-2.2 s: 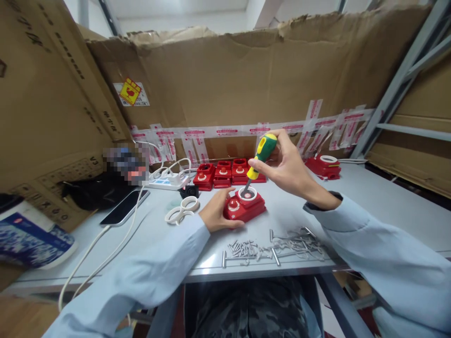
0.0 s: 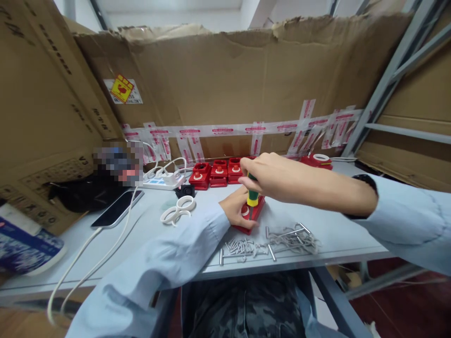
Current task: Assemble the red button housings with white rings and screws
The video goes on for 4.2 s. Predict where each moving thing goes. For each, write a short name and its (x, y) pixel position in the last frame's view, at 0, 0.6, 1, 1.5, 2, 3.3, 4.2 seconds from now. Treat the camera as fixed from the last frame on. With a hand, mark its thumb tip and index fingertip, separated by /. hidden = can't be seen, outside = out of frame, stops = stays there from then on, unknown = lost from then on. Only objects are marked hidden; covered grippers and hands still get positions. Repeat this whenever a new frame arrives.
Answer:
green and yellow screwdriver: (252, 192) (251, 189) (250, 187) (254, 187) (251, 186) (254, 182) (265, 164)
left hand: (258, 228)/(265, 196) (259, 227)/(261, 203) (259, 228)/(263, 199) (259, 229)/(264, 200) (258, 228)/(262, 199) (248, 219)/(249, 214) (253, 211)/(248, 208)
right hand: (245, 182)/(251, 180) (247, 188)/(241, 185) (247, 188)/(242, 179) (249, 186)/(239, 178) (248, 186)/(242, 179) (257, 191)/(245, 170) (262, 165)/(257, 142)

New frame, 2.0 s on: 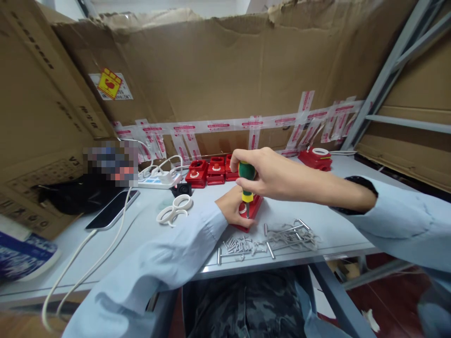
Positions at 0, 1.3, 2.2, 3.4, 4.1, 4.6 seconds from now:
green and yellow screwdriver: (247, 184) (251, 180) (261, 160) (235, 171) stops
left hand: (256, 226)/(260, 196) (246, 217)/(247, 212) (251, 209)/(246, 206) (236, 219)/(239, 197) stops
right hand: (244, 184)/(238, 176) (253, 189)/(241, 167) (258, 162)/(253, 137) (231, 170)/(228, 159) stops

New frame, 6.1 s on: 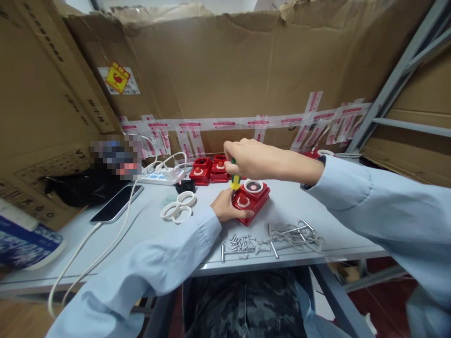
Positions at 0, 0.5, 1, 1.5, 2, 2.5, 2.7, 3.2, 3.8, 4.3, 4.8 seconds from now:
green and yellow screwdriver: (235, 177) (231, 177) (234, 174) (234, 174) (235, 173) (237, 178) (233, 171) (234, 170) (235, 169) (235, 166) (234, 160)
left hand: (254, 214)/(251, 191) (254, 215)/(251, 189) (255, 215)/(251, 190) (255, 214)/(252, 191) (254, 214)/(251, 190) (255, 214)/(251, 190) (255, 214)/(252, 190) (254, 214)/(252, 188) (254, 214)/(251, 189) (242, 206)/(241, 185) (235, 199)/(232, 199)
right hand: (227, 166)/(232, 161) (236, 175)/(226, 167) (232, 172)/(228, 161) (229, 168)/(224, 153) (232, 177)/(220, 157) (225, 169)/(222, 149) (235, 173)/(220, 155) (232, 168)/(223, 156) (235, 173)/(222, 153) (238, 169)/(224, 147) (236, 162)/(223, 137)

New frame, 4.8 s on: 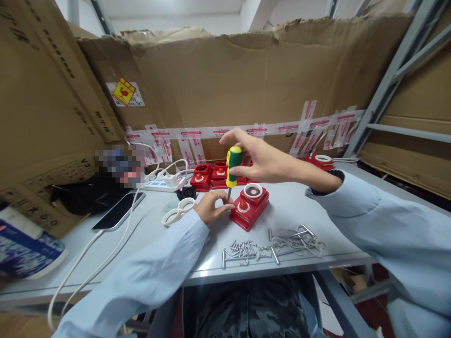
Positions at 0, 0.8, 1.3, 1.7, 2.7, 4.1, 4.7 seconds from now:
green and yellow screwdriver: (233, 167) (285, 159) (274, 172) (271, 180) (292, 170) (298, 166) (295, 168)
red housing cover: (249, 202) (249, 202) (249, 202) (249, 203) (258, 170) (266, 165) (264, 168)
white plastic ring: (253, 191) (253, 191) (253, 191) (252, 191) (269, 162) (277, 157) (273, 161)
left hand: (235, 205)/(232, 205) (234, 202)/(234, 199) (247, 246)/(249, 245) (255, 224)/(243, 185) (251, 196)/(241, 169) (251, 200)/(249, 198) (176, 198)/(170, 200)
right hand: (235, 169)/(222, 146) (273, 160)/(273, 153) (264, 174)/(263, 173) (258, 183)/(259, 186) (271, 161)/(271, 166) (279, 155)/(281, 156) (276, 157)/(278, 158)

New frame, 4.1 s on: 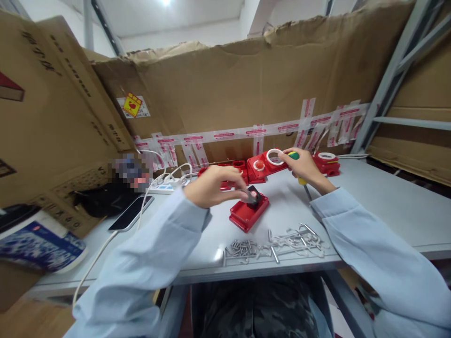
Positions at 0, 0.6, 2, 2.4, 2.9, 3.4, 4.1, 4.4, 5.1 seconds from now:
green and yellow screwdriver: (297, 165) (294, 167) (291, 165) (285, 165) (287, 164) (286, 164) (285, 166) (285, 165) (271, 180)
red housing cover: (266, 165) (264, 168) (263, 170) (254, 172) (258, 173) (257, 172) (258, 174) (255, 174) (241, 180)
white plastic ring: (276, 157) (272, 161) (271, 163) (264, 165) (265, 165) (265, 165) (265, 168) (263, 167) (227, 179)
black button module with red center: (253, 196) (253, 196) (190, 207) (190, 207) (191, 207) (187, 195) (186, 192) (188, 196) hidden
left hand: (247, 200)/(245, 198) (181, 200)/(176, 202) (191, 213)/(193, 205) (220, 196)/(221, 183) (194, 209)/(189, 203) (186, 190)/(183, 190) (195, 193)/(192, 191) (195, 184)/(195, 178) (243, 194)/(228, 158)
right hand: (278, 155)/(280, 156) (275, 157)/(278, 158) (274, 158)/(277, 157) (268, 160)/(269, 156) (269, 160)/(271, 157) (269, 160)/(271, 158) (268, 162)/(270, 159) (266, 162)/(269, 158) (249, 192)/(245, 166)

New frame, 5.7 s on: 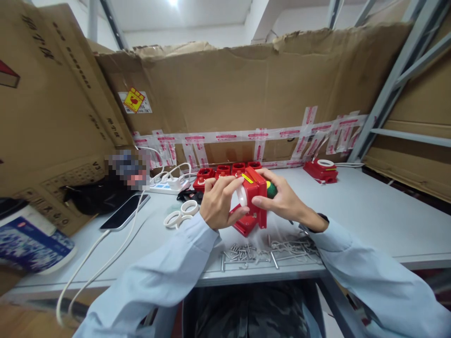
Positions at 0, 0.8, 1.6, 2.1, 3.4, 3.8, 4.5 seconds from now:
green and yellow screwdriver: (271, 190) (267, 189) (267, 187) (262, 194) (269, 187) (266, 188) (279, 175)
red housing cover: (254, 195) (251, 183) (252, 183) (245, 192) (252, 185) (250, 184) (244, 195)
white plastic ring: (242, 195) (239, 184) (241, 185) (234, 194) (200, 188) (178, 219) (181, 218)
left hand: (250, 210)/(245, 178) (236, 191)/(241, 174) (243, 203)/(240, 174) (231, 183)/(235, 178) (206, 193)/(201, 187) (182, 227)/(185, 210) (250, 212)/(244, 181)
right hand: (250, 201)/(248, 178) (246, 205)/(253, 167) (246, 204)/(254, 168) (244, 214)/(247, 175) (252, 198)/(254, 167) (249, 202)/(251, 169) (257, 190)/(261, 158)

